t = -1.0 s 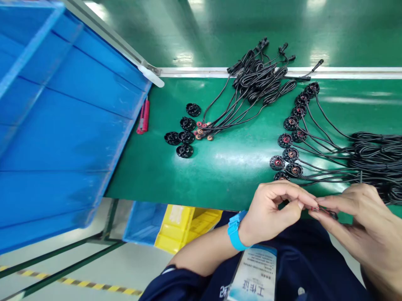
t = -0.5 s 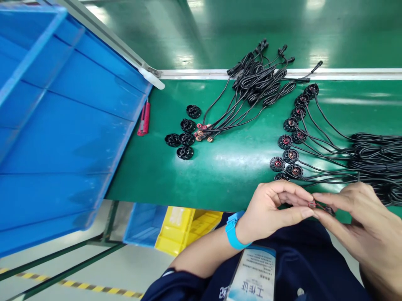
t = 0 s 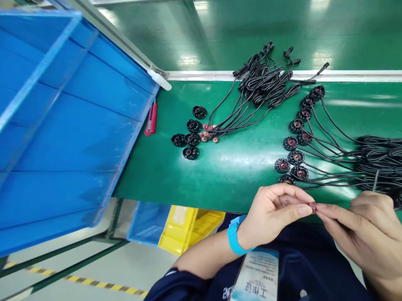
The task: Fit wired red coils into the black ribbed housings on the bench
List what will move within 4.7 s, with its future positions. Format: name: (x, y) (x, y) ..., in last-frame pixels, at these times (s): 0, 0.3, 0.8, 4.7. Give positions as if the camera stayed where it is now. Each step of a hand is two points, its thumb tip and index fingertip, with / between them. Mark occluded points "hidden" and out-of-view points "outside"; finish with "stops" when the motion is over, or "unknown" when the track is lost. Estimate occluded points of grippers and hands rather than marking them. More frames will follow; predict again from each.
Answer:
red coil with black cable: (312, 207) (337, 214) outside (287, 196)
black ribbed housing: hidden (295, 200) (294, 198) (286, 196)
thin metal pick tool: (376, 180) (361, 181) (356, 179) hidden
left hand: (319, 212)/(312, 207) (311, 219)/(303, 192) (295, 206)/(289, 191) (282, 198)/(286, 182)
right hand: (322, 211)/(322, 206) (335, 214)/(336, 214) outside (386, 229)/outside

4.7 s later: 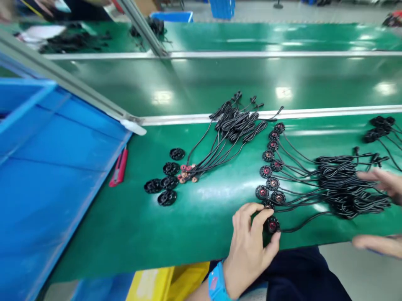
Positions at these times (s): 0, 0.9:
red coil with black cable: (273, 225) (277, 195)
black ribbed housing: (272, 225) (277, 195)
bundle of cables with fitted housings: (330, 184) (342, 188)
left hand: (269, 228)/(270, 211) (290, 213)/(290, 162)
right hand: (357, 236)/(357, 188) (352, 207)/(362, 184)

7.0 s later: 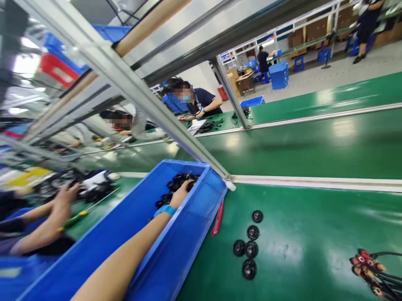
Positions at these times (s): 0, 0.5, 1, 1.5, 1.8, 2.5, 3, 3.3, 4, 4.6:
thin metal pick tool: hidden hidden hidden (401, 241) outside outside (401, 246) (383, 250) (371, 222) (392, 215)
handful of black ribbed housings: hidden hidden (317, 254) (320, 248) (318, 248) (316, 248) (319, 248) (317, 249) (315, 256) (326, 263)

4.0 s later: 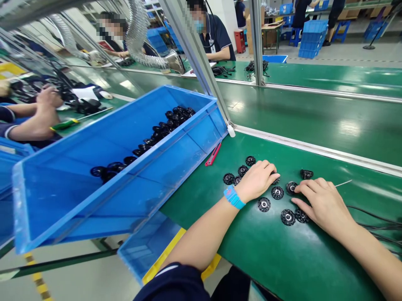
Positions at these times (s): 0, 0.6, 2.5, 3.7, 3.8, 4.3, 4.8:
thin metal pick tool: (343, 183) (363, 179) hidden hidden hidden outside outside
bundle of wired red coils: (383, 227) (383, 227) hidden outside outside outside outside
handful of black ribbed housings: (286, 196) (295, 200) (284, 188) stops
left hand: (279, 175)/(276, 175) (295, 203)/(295, 193) (322, 233)/(328, 206) (333, 217)/(325, 208) (331, 216)/(325, 208) (345, 233)/(326, 203) (335, 249)/(325, 219)
right hand: (294, 198)/(296, 193) (312, 183)/(312, 186) unknown

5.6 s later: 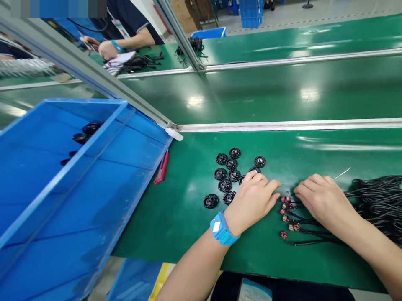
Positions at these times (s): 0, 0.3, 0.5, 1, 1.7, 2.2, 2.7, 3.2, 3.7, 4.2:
thin metal pick tool: (342, 174) (331, 174) (334, 171) (327, 171) (331, 173) (335, 173) (320, 174) (323, 176) (324, 172) (324, 167)
copper coil with black cable: (287, 200) (290, 197) (291, 194) (294, 200) (295, 204) (296, 203) (363, 168) (326, 180) (301, 188) (285, 191)
black ribbed housing: hidden hidden hidden hidden hidden hidden (244, 211) (262, 196) (272, 192) (288, 192)
left hand: (278, 193)/(279, 188) (282, 196)/(284, 180) (294, 206)/(288, 191) (298, 207)/(290, 199) (300, 209)/(291, 209) (300, 211)/(283, 194) (248, 204)/(248, 189) (260, 194)/(259, 193) (270, 202)/(272, 186) (292, 197)/(280, 190)
right hand: (298, 191)/(298, 195) (301, 192)/(298, 190) (305, 194)/(302, 191) (300, 201)/(296, 192) (307, 208)/(299, 201) (307, 205)/(303, 204) (358, 166)/(351, 178) (367, 169)/(369, 177) (305, 191)/(303, 188) (293, 192)/(288, 190)

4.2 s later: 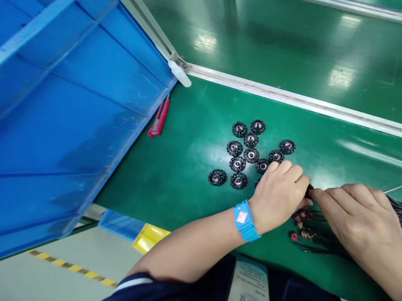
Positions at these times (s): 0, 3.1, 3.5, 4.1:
copper coil with black cable: (310, 192) (310, 168) stops
black ribbed housing: (308, 191) (309, 168) stops
red coil with black cable: hidden (307, 210) (314, 206) (328, 208)
left hand: (313, 199)/(300, 187) (299, 206)/(302, 205) (307, 207)/(309, 203) (322, 209)/(322, 201)

